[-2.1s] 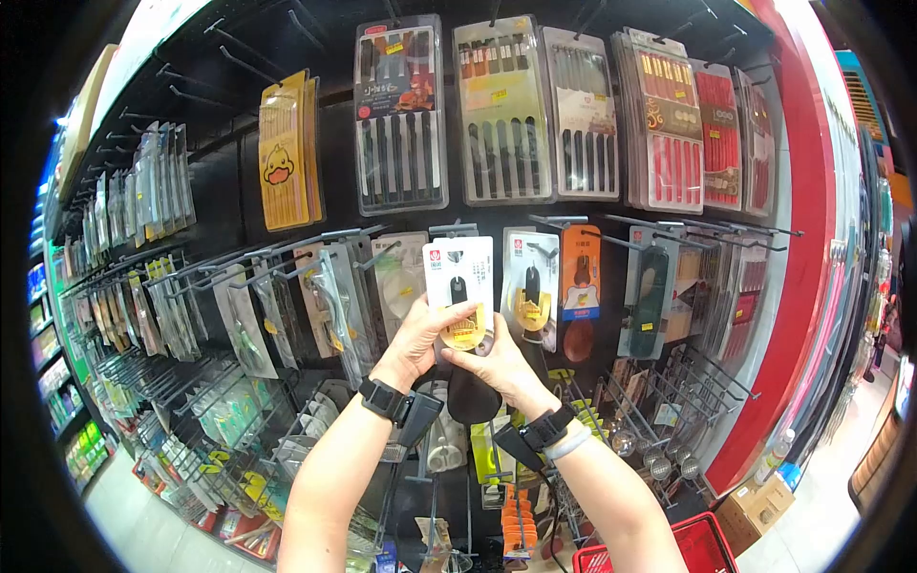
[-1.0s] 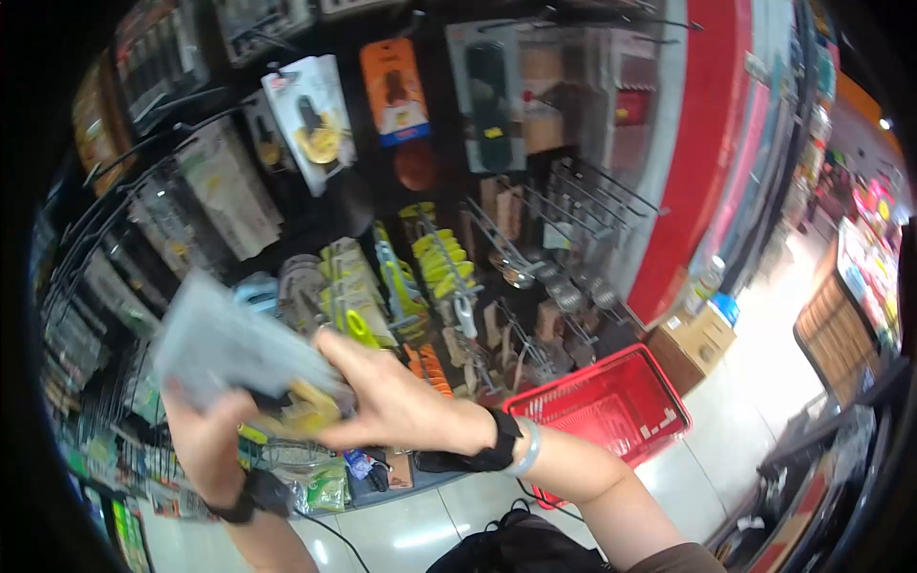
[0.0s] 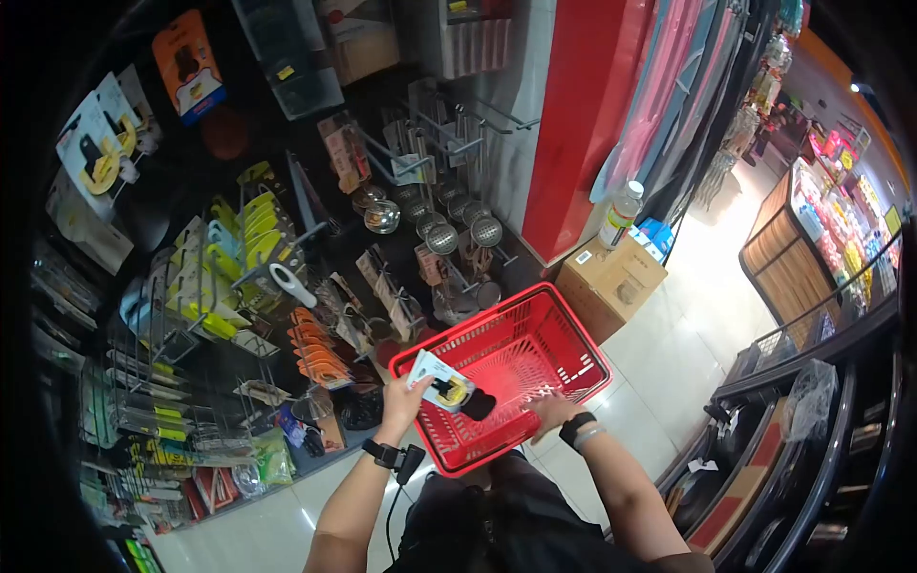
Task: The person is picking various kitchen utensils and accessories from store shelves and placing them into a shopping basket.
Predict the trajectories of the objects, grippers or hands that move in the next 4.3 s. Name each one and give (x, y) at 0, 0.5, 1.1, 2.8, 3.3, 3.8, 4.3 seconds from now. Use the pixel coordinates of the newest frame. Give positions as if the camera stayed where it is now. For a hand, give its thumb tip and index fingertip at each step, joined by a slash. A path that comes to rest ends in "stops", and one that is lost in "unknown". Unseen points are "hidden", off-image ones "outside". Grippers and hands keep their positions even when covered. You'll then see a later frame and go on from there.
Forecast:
left hand: (424, 377)/(417, 375) (443, 379)/(438, 375) (443, 394)/(433, 392) unknown
right hand: (539, 446)/(521, 413) (555, 452)/(546, 444) (562, 442)/(552, 437) unknown

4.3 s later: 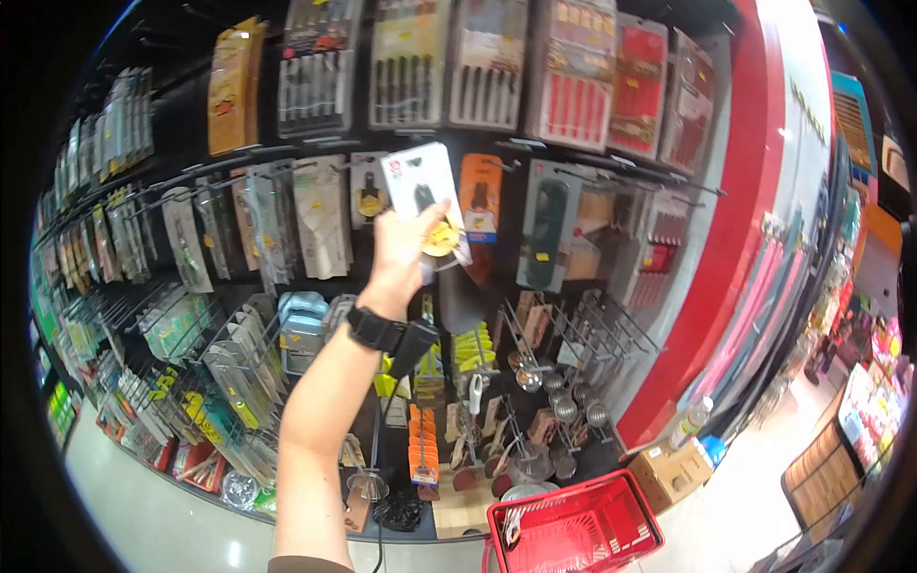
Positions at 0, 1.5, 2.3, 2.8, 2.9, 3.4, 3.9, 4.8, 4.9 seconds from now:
bunch of black spatulas on white cards: (434, 229) (520, 523) stops
bunch of wooden spoons on orange cards: (424, 461) (424, 461) (424, 461) (424, 461) (424, 461) (423, 457) (443, 499) (614, 513) (631, 520)
left hand: (437, 195)/(434, 186) (517, 525)/(514, 529) (472, 520)/(474, 520) (407, 455)/(408, 446) (408, 451)/(411, 439) (414, 456)/(416, 451) (427, 480)/(424, 477) (571, 474)/(576, 460) (549, 479)/(551, 469)
right hand: outside/(568, 572) (587, 570)/outside outside outside outside outside (521, 563)/(524, 565) (635, 502)/(645, 498) (649, 507)/(658, 505)

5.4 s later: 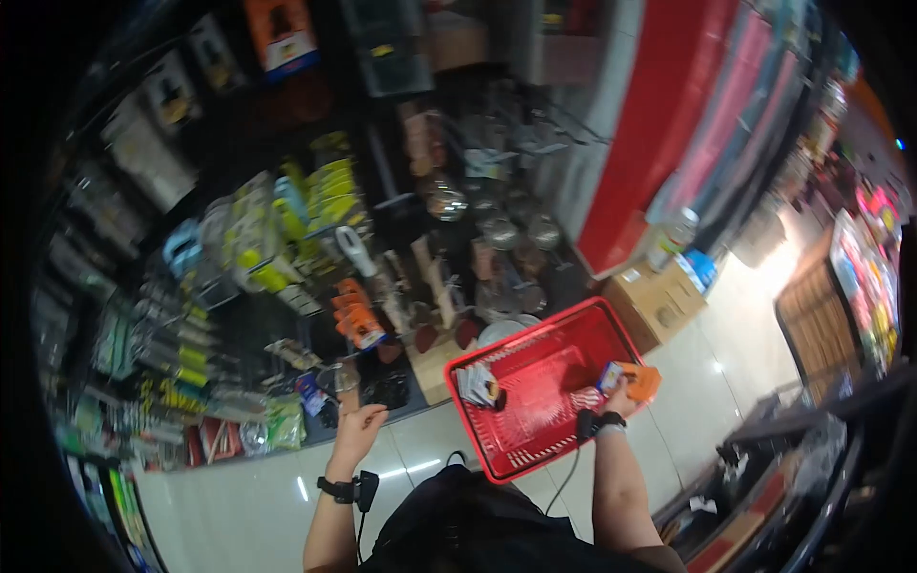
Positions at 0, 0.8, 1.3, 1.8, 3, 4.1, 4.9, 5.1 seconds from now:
bunch of wooden spoons on orange cards: (620, 382) (636, 399) stops
bunch of wooden spoons on orange cards: (358, 318) (358, 318) (367, 306) (374, 343) (598, 403) (630, 377) (626, 392) (626, 392)
left hand: (390, 414)/(389, 407) (357, 325)/(347, 296) (356, 308)/(358, 298) (358, 336)/(359, 333) (467, 387)/(478, 370) (409, 405)/(409, 396) (331, 312)/(329, 314) (343, 268)/(319, 248)
right hand: (637, 384)/(646, 385) (645, 444)/(657, 453) (618, 461)/(630, 458) (599, 439)/(611, 431) (634, 413)/(630, 404) (632, 387)/(631, 383) (628, 404)/(623, 401) (604, 408)/(601, 404)

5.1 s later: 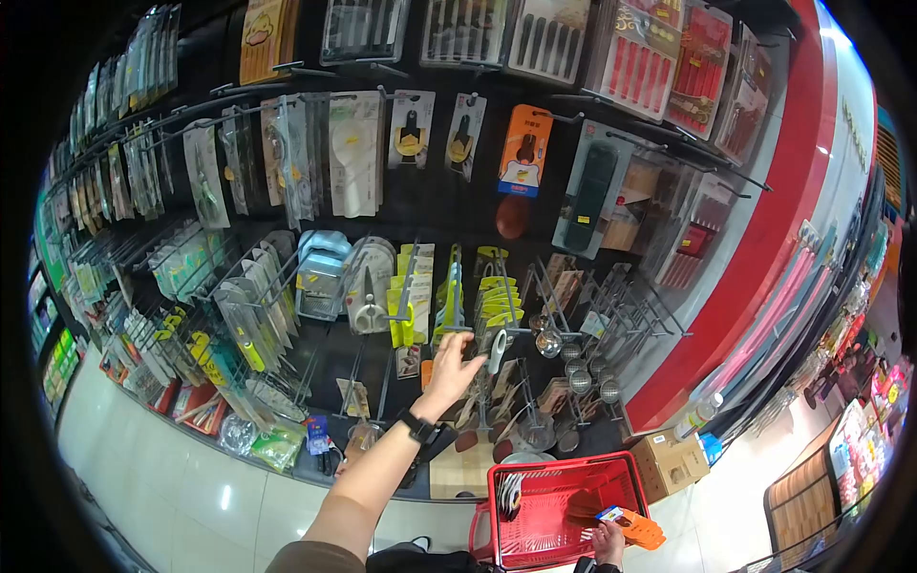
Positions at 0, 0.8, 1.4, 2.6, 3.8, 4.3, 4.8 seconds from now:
bunch of whisks on green-grey cards: (500, 324) (504, 322) (514, 363) (611, 511) (588, 517) stops
bunch of whisks on green-grey cards: (499, 295) (499, 295) (499, 295) (499, 295) (499, 295) (499, 295) (510, 319)
left hand: (486, 356)/(471, 333) (500, 325)/(494, 299) (505, 337)/(504, 333) (560, 463)/(560, 463) (432, 361)/(430, 350) (490, 316)/(475, 284) (501, 304)/(501, 296)
right hand: (610, 524)/(606, 521) (577, 529)/(574, 526) (574, 519)/(571, 517) (618, 522)/(616, 525) (619, 540)/(634, 550) (610, 545)/(620, 545) (602, 538)/(609, 535)

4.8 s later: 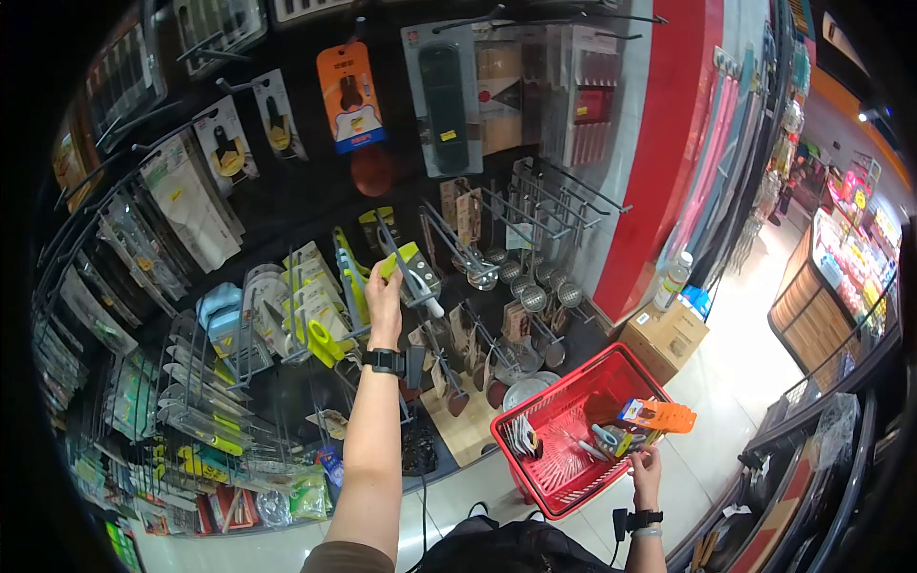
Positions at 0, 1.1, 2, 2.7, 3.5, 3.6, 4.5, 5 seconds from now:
bunch of whisks on green-grey cards: (414, 281) (619, 408) (604, 428) (608, 437) (618, 430) stops
bunch of green peelers on cards: (322, 329) (322, 329) (322, 329) (319, 327) (417, 435) (475, 447) (594, 454) (587, 455)
left hand: (397, 271)/(393, 262) (574, 390)/(577, 381) (382, 415)/(378, 407) (311, 318)/(302, 301) (430, 427)/(437, 417) (494, 440)/(500, 431) (475, 427)/(479, 425) (348, 334)/(325, 318)
right hand: (630, 450)/(636, 443) (640, 398)/(640, 397) (620, 434)/(618, 432) (625, 432)/(630, 425) (517, 450)/(519, 400) (534, 456)/(533, 405) (615, 477)/(612, 479) (604, 475)/(607, 485)

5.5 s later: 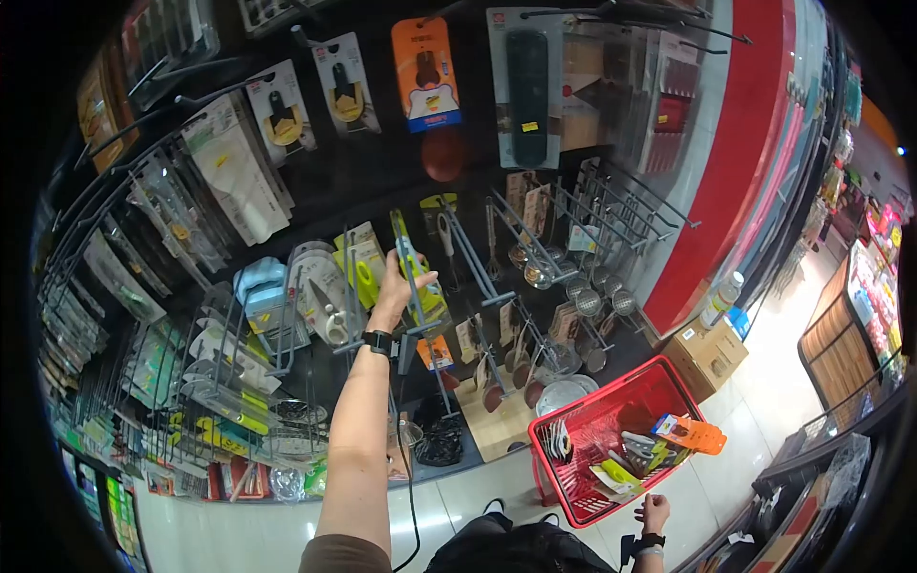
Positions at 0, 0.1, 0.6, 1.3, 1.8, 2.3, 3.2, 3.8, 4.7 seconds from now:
bunch of green and blue graters: (417, 284) (419, 288) (460, 370) (628, 453) (603, 471) (579, 483) (585, 492) stops
green grater: hidden hidden (456, 283) (456, 283) (456, 283) (456, 283) (419, 267) (474, 373) (594, 483)
left hand: (434, 276)/(411, 253) (437, 279)/(419, 261) (458, 343)/(442, 326) (631, 466)/(634, 443) (606, 478)/(610, 457) (597, 495)/(600, 485) (411, 244)/(398, 245) (457, 360)/(454, 342) (589, 478)/(586, 475)
right hand: (648, 492)/(648, 496) (650, 492)/(648, 495) (646, 452)/(645, 451) (631, 467)/(642, 439) (606, 477)/(616, 457) (600, 504)/(596, 491) (611, 494)/(609, 484) (612, 459)/(610, 456) (657, 487)/(654, 495)

